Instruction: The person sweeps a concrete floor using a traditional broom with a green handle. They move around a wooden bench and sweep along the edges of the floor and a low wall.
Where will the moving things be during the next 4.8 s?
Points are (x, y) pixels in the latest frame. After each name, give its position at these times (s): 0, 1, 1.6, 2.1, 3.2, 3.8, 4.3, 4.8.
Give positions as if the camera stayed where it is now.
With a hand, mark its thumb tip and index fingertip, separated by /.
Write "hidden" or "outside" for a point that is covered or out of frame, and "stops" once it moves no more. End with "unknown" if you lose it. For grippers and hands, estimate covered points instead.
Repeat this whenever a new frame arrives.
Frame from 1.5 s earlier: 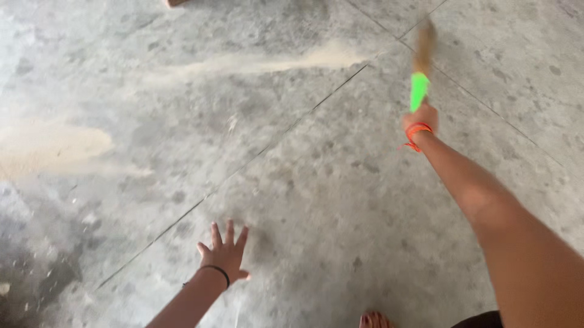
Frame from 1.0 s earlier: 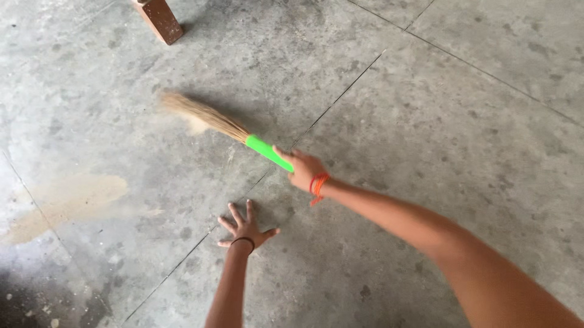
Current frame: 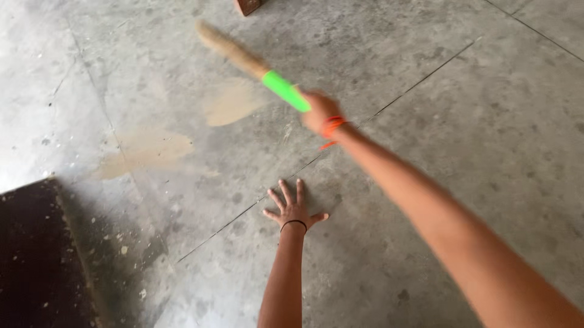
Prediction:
grass broom with green handle: (258, 70) (209, 97) (267, 138) (82, 113) (175, 150) (230, 225) (112, 166) (181, 216)
left hand: (328, 220)/(297, 180) (312, 207)/(292, 181) (218, 211)/(209, 211) (109, 168)/(101, 180) (174, 175)/(169, 165) (215, 275)/(210, 250) (123, 202)/(117, 188) (236, 238)/(215, 232)
right hand: (309, 108)/(301, 91) (257, 134)/(252, 116) (276, 196)/(278, 185) (95, 270)/(113, 214) (409, 129)/(403, 130) (363, 132)/(357, 136) (320, 141)/(316, 144) (260, 235)/(237, 209)

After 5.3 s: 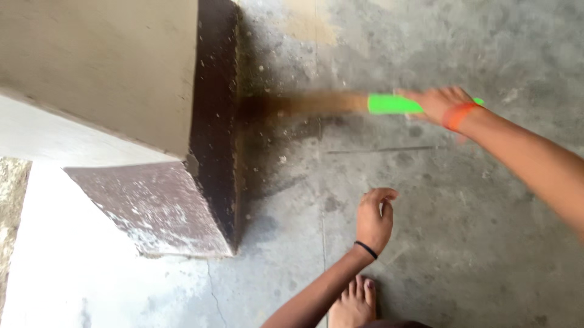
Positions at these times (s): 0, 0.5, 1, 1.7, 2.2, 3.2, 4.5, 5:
grass broom with green handle: (354, 104) (341, 83) (328, 20) outside (377, 66) (347, 52) hidden outside
left hand: (386, 204)/(394, 196) (366, 208)/(375, 200) (334, 150)/(346, 140) (260, 17)/(253, 11) (263, 78)/(261, 72) (254, 82)/(245, 75) (246, 83)/(243, 77) (285, 78)/(275, 72)
right hand: (415, 119)/(403, 94) (398, 85)/(379, 61) (369, 31)/(357, 7) (373, 10)/outside (430, 64)/(412, 49) (410, 66)/(394, 44) outside (427, 2)/(438, 3)

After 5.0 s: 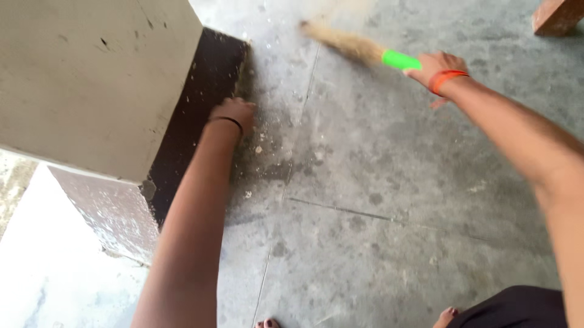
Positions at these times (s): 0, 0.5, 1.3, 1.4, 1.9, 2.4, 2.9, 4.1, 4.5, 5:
grass broom with green handle: (376, 55) (316, 64) (290, 39) (303, 43) (304, 78) (408, 104) (304, 54) (372, 8) (384, 25) outside
left hand: (256, 119)/(252, 110) (332, 103)/(320, 108) (282, 73)/(270, 77) (290, 79)/(278, 83) (281, 104)/(270, 106) (365, 120)/(356, 107) (293, 84)/(281, 81) (364, 49)/(355, 41) (424, 76)/(425, 72) outside
right hand: (406, 74)/(418, 76) (335, 163)/(334, 133) (371, 186)/(363, 189) (374, 185)/(366, 189) (389, 168)/(380, 170) (325, 133)/(323, 134) (440, 129)/(429, 127) (432, 88)/(430, 85) (430, 90)/(427, 94) outside

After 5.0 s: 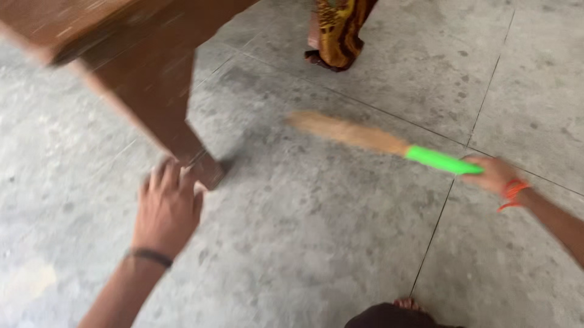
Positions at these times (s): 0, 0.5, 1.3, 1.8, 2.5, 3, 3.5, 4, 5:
grass broom with green handle: (394, 148) (340, 128) (338, 111) (298, 104) (382, 134) (409, 94) (405, 55) (424, 45) (358, 85)
mustard-brown patterned cloth: (340, 23) (340, 23) (340, 23) (340, 23) outside outside outside stops
left hand: (199, 194)/(196, 170) (261, 96)/(264, 88) (378, 126)/(379, 114) (300, 107)/(302, 94) (349, 12)/(328, 12) outside outside outside outside
right hand: (457, 178)/(457, 160) (362, 169)/(364, 166) (368, 144)/(373, 136) (341, 136)/(345, 132) (413, 175)/(412, 167) (431, 140)/(430, 135) (424, 101)/(418, 103) (422, 74)/(425, 69) (381, 122)/(381, 117)

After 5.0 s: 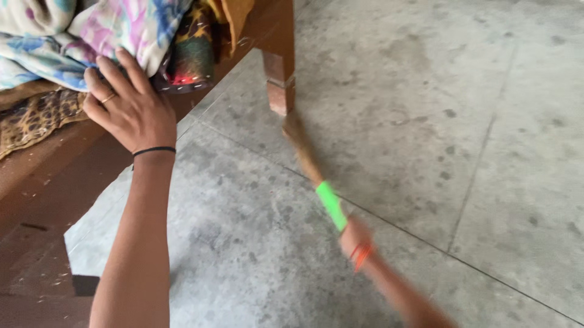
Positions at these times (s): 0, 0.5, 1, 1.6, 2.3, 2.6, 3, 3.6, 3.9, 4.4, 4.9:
grass broom with green handle: (318, 178) (366, 177) (230, 163) (164, 234) (507, 106) (443, 91) (342, 187) (324, 209) (322, 179) (223, 245) (180, 280)
left hand: (146, 96)/(121, 63) (190, 197)/(201, 172) (99, 187)/(80, 176) (85, 186)/(64, 163) (333, 243)/(331, 205) (332, 244)/(335, 207) (330, 227)/(332, 212) (213, 272)/(220, 266) (209, 310)/(218, 295) (207, 324)/(211, 316) outside
right hand: (344, 224)/(345, 216) (374, 236)/(379, 214) (264, 204)/(265, 179) (219, 255)/(214, 242) (508, 154)/(519, 147) (460, 133)/(461, 127) (386, 229)/(383, 208) (362, 254)/(361, 232) (354, 229)/(356, 212) (265, 287)/(260, 261) (215, 320)/(209, 292)

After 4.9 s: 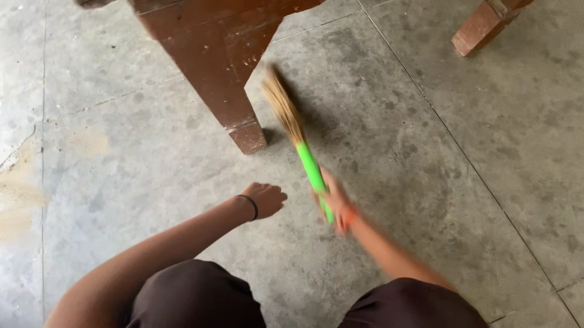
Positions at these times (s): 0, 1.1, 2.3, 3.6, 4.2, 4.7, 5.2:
grass broom with green handle: (298, 138) (332, 119) (332, 142) (296, 193) (129, 201) (185, 152) (196, 148)
left hand: (283, 205)/(283, 200) (339, 161)/(327, 153) (298, 192)/(295, 171) (266, 235)/(268, 211) (88, 234)/(97, 212) (159, 172)/(170, 158) (174, 170)/(180, 153)
right hand: (311, 189)/(312, 165) (312, 174)/(326, 160) (354, 204)/(361, 174) (296, 265)/(287, 256) (204, 127)/(191, 118) (179, 101)/(163, 101) (162, 77)/(148, 84)

